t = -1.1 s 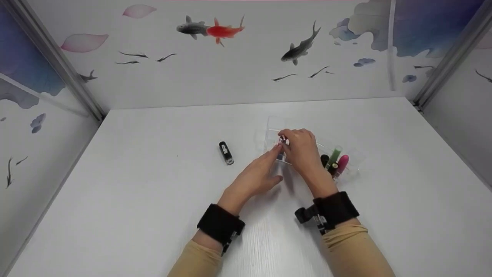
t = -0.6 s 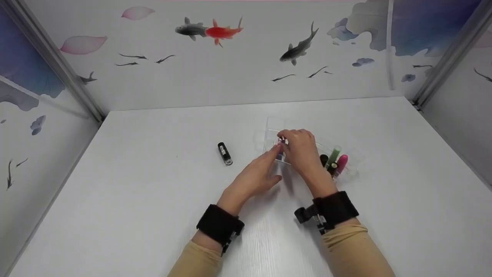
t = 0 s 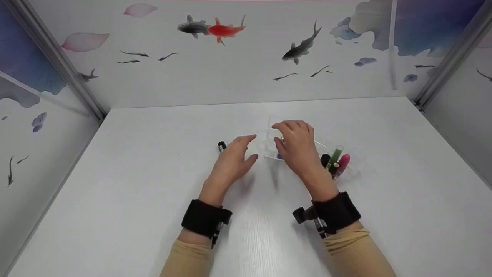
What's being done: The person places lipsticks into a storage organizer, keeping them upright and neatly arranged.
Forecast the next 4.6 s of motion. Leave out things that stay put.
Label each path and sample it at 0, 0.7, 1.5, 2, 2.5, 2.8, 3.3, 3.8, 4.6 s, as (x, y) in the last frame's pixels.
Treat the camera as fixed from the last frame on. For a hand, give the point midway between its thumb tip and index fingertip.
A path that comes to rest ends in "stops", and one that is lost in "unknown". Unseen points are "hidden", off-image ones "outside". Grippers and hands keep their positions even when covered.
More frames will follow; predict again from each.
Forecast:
black lipstick with silver end: (225, 152) (225, 152) (226, 152) (233, 164) (244, 161) (247, 149) (252, 143) (259, 141) (264, 141)
left hand: (260, 147) (233, 142) (230, 155) (231, 167) (243, 157) (248, 144) (254, 135) (260, 133) (264, 137)
right hand: (278, 134) (252, 158) (235, 170) (244, 166) (246, 164) (248, 154) (253, 143) (259, 135) (266, 134)

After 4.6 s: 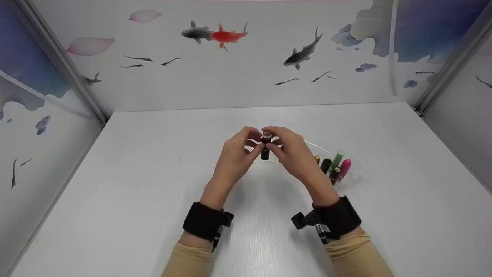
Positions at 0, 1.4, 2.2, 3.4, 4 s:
left hand: (266, 141) (274, 154) (275, 157) (263, 142) (236, 138)
right hand: (268, 139) (278, 139) (279, 141) (275, 140) (253, 171)

